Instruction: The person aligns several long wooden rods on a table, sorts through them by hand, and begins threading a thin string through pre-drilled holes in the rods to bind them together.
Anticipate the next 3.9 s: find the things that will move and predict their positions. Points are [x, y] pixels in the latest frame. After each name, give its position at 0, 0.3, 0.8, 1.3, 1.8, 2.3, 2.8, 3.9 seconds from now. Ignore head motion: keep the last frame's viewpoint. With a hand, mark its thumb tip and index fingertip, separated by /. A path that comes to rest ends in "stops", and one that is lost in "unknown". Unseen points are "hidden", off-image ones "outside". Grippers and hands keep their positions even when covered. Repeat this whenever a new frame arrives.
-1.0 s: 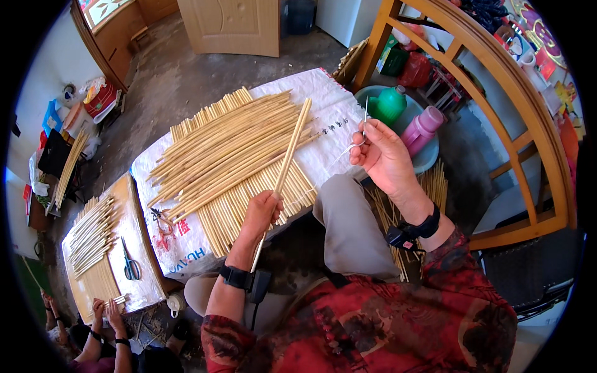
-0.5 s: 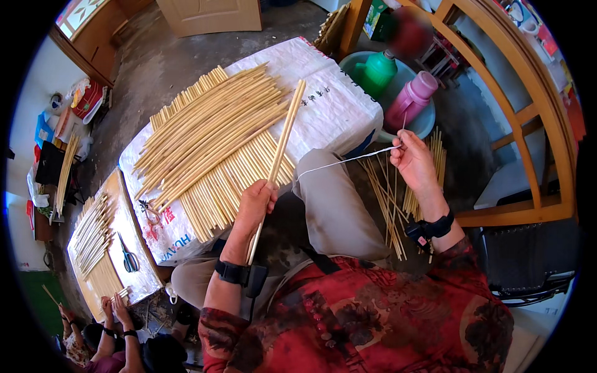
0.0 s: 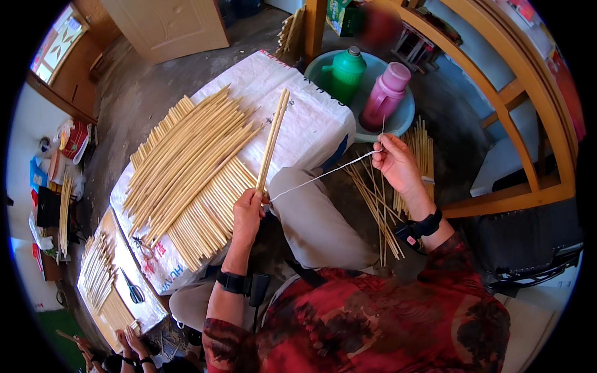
pair of long wooden rods: [260, 186] [269, 185] [241, 206] [237, 216] [233, 214] [227, 207] [227, 204] [225, 202]
long metal needle: [382, 132] [373, 106] [256, 59] [165, 97] [164, 97] [158, 103] [150, 118] outside
thin white string: [323, 175] [319, 171] [248, 135] [203, 159] [202, 153] [196, 152] [194, 157] [289, 53]
left hand: [261, 191]/[267, 197] [265, 192]/[270, 203] [238, 211]/[239, 221] [237, 221]/[241, 228] [233, 217]/[238, 226] [229, 212]/[234, 219] [228, 205]/[235, 210] [226, 206]/[222, 208]
right hand: [388, 137]/[382, 138] [378, 114]/[372, 115] [263, 67]/[260, 74] [168, 100]/[170, 103] [165, 100]/[167, 103] [159, 105]/[161, 107] [151, 118]/[153, 120] outside

